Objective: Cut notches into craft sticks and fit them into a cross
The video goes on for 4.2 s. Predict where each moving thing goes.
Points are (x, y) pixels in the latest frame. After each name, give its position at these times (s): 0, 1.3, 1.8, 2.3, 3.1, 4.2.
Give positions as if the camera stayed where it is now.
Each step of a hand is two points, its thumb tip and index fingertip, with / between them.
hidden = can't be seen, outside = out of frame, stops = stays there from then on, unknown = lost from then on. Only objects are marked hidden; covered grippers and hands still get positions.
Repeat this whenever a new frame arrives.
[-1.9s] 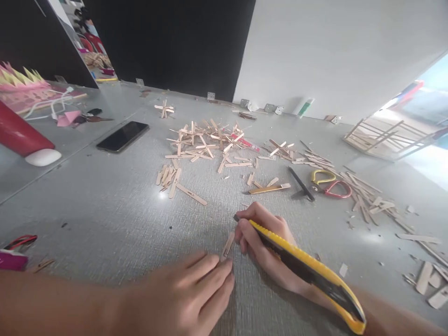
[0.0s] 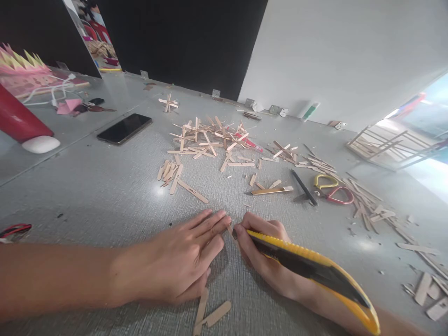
yellow and black utility knife: (308, 266) (301, 251) (300, 262) (301, 257) (265, 261) (269, 190)
notched wooden craft stick: (232, 231) (230, 229) (229, 228) (230, 230) (216, 238) (218, 225)
left hand: (212, 268)/(223, 240) (212, 265)/(226, 239) (216, 265)/(225, 235) (215, 266)/(226, 234) (181, 229)/(215, 222) (211, 227)/(201, 242)
right hand: (235, 231)/(252, 249) (235, 225)/(250, 246) (231, 232)/(250, 248) (234, 230)/(251, 252) (278, 220)/(261, 226) (273, 193)/(268, 192)

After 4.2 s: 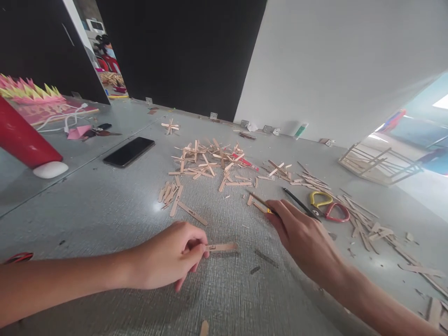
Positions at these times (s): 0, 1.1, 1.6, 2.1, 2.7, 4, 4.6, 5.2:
yellow and black utility knife: (266, 209) (293, 225) stops
notched wooden craft stick: (218, 248) (219, 251) (220, 253) (221, 251) (219, 245) (217, 239) (215, 229) (221, 236)
slim gold craft knife: hidden (238, 259) (238, 263) (237, 254) (232, 250) (225, 245) (226, 238) (236, 246)
left hand: (211, 250)/(201, 267) (211, 247)/(198, 268) (215, 251)/(204, 274) (214, 250)/(201, 278) (209, 248)/(198, 280) (209, 245)/(199, 274) (207, 242)/(200, 264) (207, 251)/(213, 257)
right hand: (269, 214)/(265, 212) (257, 276)/(239, 248) (278, 278)/(239, 257) (263, 253)/(235, 247) (265, 251)/(233, 246) (265, 263)/(227, 241) (250, 244)/(231, 229) (251, 253)/(236, 232)

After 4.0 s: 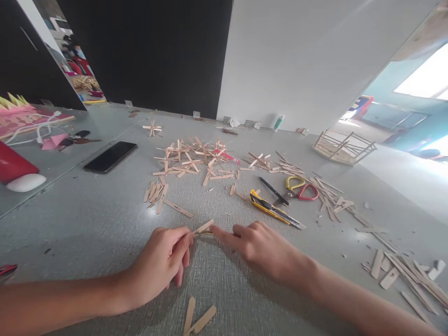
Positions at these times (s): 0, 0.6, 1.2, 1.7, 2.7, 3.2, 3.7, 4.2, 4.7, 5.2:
notched wooden craft stick: (201, 229) (199, 220) (201, 224) (208, 229) (215, 240) (211, 232) (210, 231) (216, 237) (213, 236) (204, 226)
slim gold craft knife: (210, 233) (210, 227) (216, 231) (208, 256) (225, 248) (212, 245) (211, 245) (216, 251) (221, 243) (226, 236)
left hand: (193, 235)/(186, 262) (191, 232)/(186, 252) (188, 238)/(194, 242) (199, 238)/(196, 268) (204, 253)/(192, 274) (203, 245)/(192, 273) (201, 251)/(192, 277) (207, 244)/(193, 274) (206, 244)/(193, 274) (201, 237)/(192, 268)
right hand: (244, 244)/(211, 229) (231, 229)/(213, 218) (230, 236)/(215, 219) (207, 263)/(201, 280) (226, 249)/(237, 265) (207, 248)/(219, 269) (209, 252)/(224, 271) (219, 251)/(231, 278) unknown

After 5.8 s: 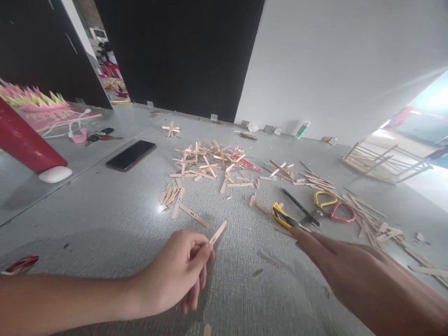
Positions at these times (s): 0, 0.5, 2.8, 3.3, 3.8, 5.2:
notched wooden craft stick: (216, 235) (229, 248) (227, 273) stops
slim gold craft knife: (287, 232) (246, 264) (256, 298) hidden hidden (242, 283)
left hand: (217, 243)/(213, 267) (224, 260)/(214, 282) (217, 278)/(195, 304) (216, 277)/(197, 304) (215, 274)/(197, 306) (214, 271)/(198, 303)
right hand: (324, 263)/(283, 240) (291, 277)/(251, 250) (267, 306)/(236, 274) unknown

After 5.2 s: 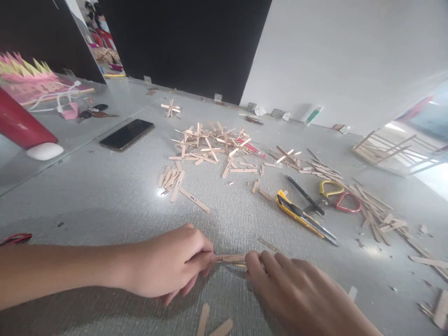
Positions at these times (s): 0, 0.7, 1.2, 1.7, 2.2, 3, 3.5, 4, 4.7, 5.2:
notched wooden craft stick: (227, 259) (223, 250) (223, 247) (226, 251) (226, 245) (226, 246) (227, 247) (226, 245) (222, 244) (224, 241)
slim gold craft knife: (241, 266) (235, 257) (231, 251) (233, 253) (234, 251) (234, 251) (235, 254) (233, 250) (230, 245) (229, 246)
left hand: (214, 255)/(196, 284) (213, 259)/(198, 280) (215, 253)/(193, 284) (218, 254)/(203, 276) (215, 253)/(204, 271) (216, 253)/(204, 272) (214, 250)/(204, 272) (214, 251)/(198, 276) stops
right hand: (273, 272)/(257, 272) (265, 255)/(256, 266) (260, 252)/(253, 259) (260, 253)/(252, 258) (256, 254)/(247, 258) (254, 254)/(247, 258) (271, 260)/(255, 263) (263, 255)/(254, 261) (254, 239)/(249, 247) (263, 256)/(247, 258)

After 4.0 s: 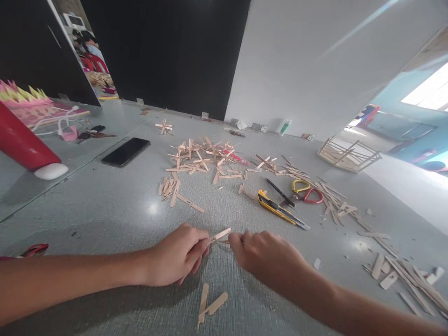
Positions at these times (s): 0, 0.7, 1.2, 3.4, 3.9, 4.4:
notched wooden craft stick: (219, 235) (216, 235) (217, 232) (213, 196) (212, 196) (220, 216)
left hand: (210, 241)/(198, 262) (211, 239)/(196, 263) (210, 240)/(197, 263) (198, 211)/(200, 230) (198, 213)/(191, 239) (208, 231)/(205, 245)
right hand: (249, 242)/(243, 248) (241, 231)/(238, 238) (249, 242)/(237, 247) unknown

